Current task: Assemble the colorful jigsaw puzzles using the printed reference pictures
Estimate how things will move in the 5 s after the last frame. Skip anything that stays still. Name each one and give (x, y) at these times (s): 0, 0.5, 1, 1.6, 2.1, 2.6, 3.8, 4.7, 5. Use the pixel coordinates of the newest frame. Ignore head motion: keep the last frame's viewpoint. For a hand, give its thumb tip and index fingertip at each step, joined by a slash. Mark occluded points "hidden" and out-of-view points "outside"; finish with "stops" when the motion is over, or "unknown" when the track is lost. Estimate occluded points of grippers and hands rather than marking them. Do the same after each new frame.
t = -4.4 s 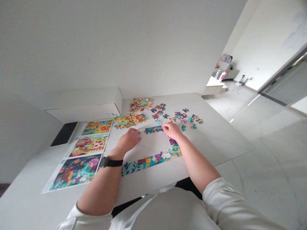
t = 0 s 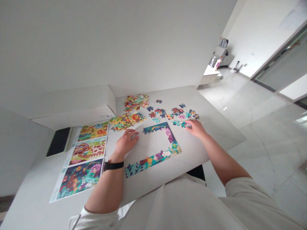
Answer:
dark blue puzzle piece with orange flower: (192, 113) (192, 113) (192, 113) (192, 113) (193, 113) (189, 112) (148, 135) (147, 134) (147, 129)
left hand: (137, 136)/(138, 134) (138, 138)/(137, 133) (141, 132)/(140, 127) (158, 130)/(158, 126) (131, 135)/(131, 130) (130, 135)/(130, 131) (146, 135)/(143, 133) (149, 137)/(147, 129) (148, 132)/(145, 126)
right hand: (186, 128)/(184, 123) (188, 124)/(186, 122) (195, 123)/(192, 121) (197, 117)/(195, 115) (191, 116)/(193, 115) (189, 112)/(191, 111) (149, 135)/(152, 133) (150, 136)/(151, 134) (152, 130)/(153, 130)

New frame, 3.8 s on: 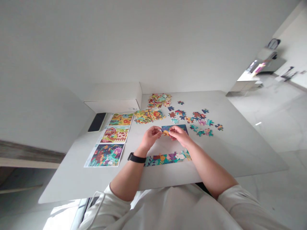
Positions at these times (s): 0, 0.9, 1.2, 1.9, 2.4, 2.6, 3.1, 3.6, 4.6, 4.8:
dark blue puzzle piece with orange flower: (166, 132) (166, 132) (167, 127) (158, 124) (151, 125) stops
dark blue edge puzzle piece: (205, 111) (205, 111) (205, 111) (205, 111) (205, 111) (205, 111) (205, 111) (205, 111) (192, 113) (187, 114)
left hand: (164, 132)/(161, 130) (167, 135)/(166, 127) (166, 130)/(164, 124) (159, 126)/(157, 125) (151, 127)/(150, 126) (151, 127)/(150, 125) (151, 127)/(149, 128) (152, 127)/(149, 128) (153, 127)/(152, 129) (152, 127)/(151, 125)
right hand: (167, 133)/(170, 132) (167, 134)/(168, 132) (170, 129)/(171, 129) (172, 128)/(171, 128) (171, 130)/(171, 130) (172, 129)/(171, 130) (199, 121)/(197, 120) (215, 127)/(212, 124) unknown

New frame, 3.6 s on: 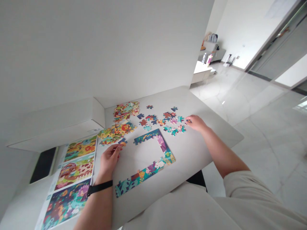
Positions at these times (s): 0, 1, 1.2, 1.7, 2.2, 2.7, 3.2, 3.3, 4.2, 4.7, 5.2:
dark blue edge puzzle piece: (174, 109) (159, 118) (154, 121) (136, 141) (131, 143) stops
left hand: (122, 146)/(121, 146) (122, 145)/(124, 146) (123, 146)/(122, 143) (129, 148)/(126, 143) (132, 149)/(127, 142) (130, 149)/(128, 142) (129, 148)/(130, 142) (129, 148)/(131, 142) (130, 149)/(133, 144) (130, 148)/(132, 142) (122, 148)/(121, 139)

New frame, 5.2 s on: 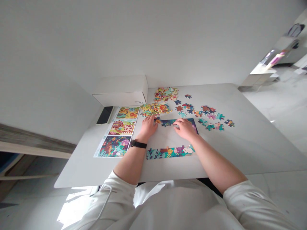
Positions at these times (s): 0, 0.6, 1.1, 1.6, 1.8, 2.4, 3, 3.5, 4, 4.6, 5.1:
dark blue puzzle piece with orange flower: (157, 121) (157, 122) (157, 122) hidden hidden hidden hidden (157, 123) (158, 122) (166, 123) (166, 124)
dark blue edge puzzle piece: (165, 123) (166, 123) (166, 122) (165, 122) (165, 122) (165, 123) (162, 121) (147, 115) (151, 120) (160, 124) (160, 125)
left hand: (156, 123)/(157, 116) (154, 125)/(156, 115) (154, 126)/(157, 116) (164, 126)/(163, 120) (164, 127)/(164, 120) (164, 126)/(164, 120) (160, 124)/(160, 119) (147, 118)/(145, 115) (150, 123)/(149, 119) (158, 127)/(158, 120) (158, 127)/(162, 123)
right hand: (175, 127)/(173, 125) (167, 126)/(164, 120) (167, 126)/(161, 119) (169, 126)/(162, 119) (170, 126)/(164, 119) (170, 126)/(163, 118) (170, 126)/(164, 119) (174, 123)/(173, 122) (161, 125)/(157, 122) (169, 123)/(165, 121) (169, 125)/(165, 123)

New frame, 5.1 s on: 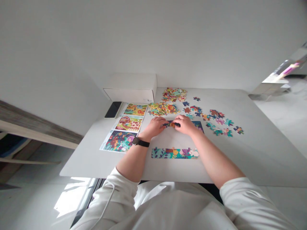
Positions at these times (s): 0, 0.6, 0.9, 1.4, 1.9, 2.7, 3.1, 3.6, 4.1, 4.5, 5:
left hand: (165, 126)/(169, 123) (163, 125)/(168, 124) (162, 125)/(167, 124) (162, 126)/(168, 124) (162, 125)/(168, 124) (162, 124)/(167, 123) (161, 119)/(162, 118) (161, 119)/(161, 119) (159, 119)/(159, 119) (159, 119)/(159, 119) (159, 119)/(159, 116)
right hand: (175, 125)/(171, 123) (174, 125)/(170, 121) (174, 125)/(170, 121) (174, 125)/(171, 121) (174, 124)/(172, 121) (174, 121)/(172, 117) (208, 100)/(204, 97) (197, 125)/(195, 124) (198, 126)/(195, 125) (201, 124)/(197, 123) (215, 115)/(212, 111)

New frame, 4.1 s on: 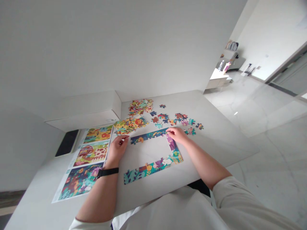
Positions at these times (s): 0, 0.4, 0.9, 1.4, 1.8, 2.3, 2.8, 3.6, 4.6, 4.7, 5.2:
dark blue corner puzzle piece: (153, 114) (153, 114) (153, 114) (153, 114) (155, 114) (148, 125) (137, 144) (137, 144) (126, 144) stops
left hand: (127, 138)/(128, 138) (127, 139)/(128, 137) (127, 138)/(128, 135) (121, 136)/(124, 135) (121, 136)/(124, 135) (123, 135)/(125, 134) (135, 142)/(135, 140) (139, 146)/(138, 140) (129, 144)/(131, 141) stops
right hand: (168, 133)/(165, 133) (170, 131)/(167, 130) (179, 119)/(177, 116) (157, 115)/(154, 112) (157, 115)/(155, 112) (150, 124)/(153, 121) (141, 142)/(142, 138) (141, 141)/(144, 138) (144, 140)/(144, 137) stops

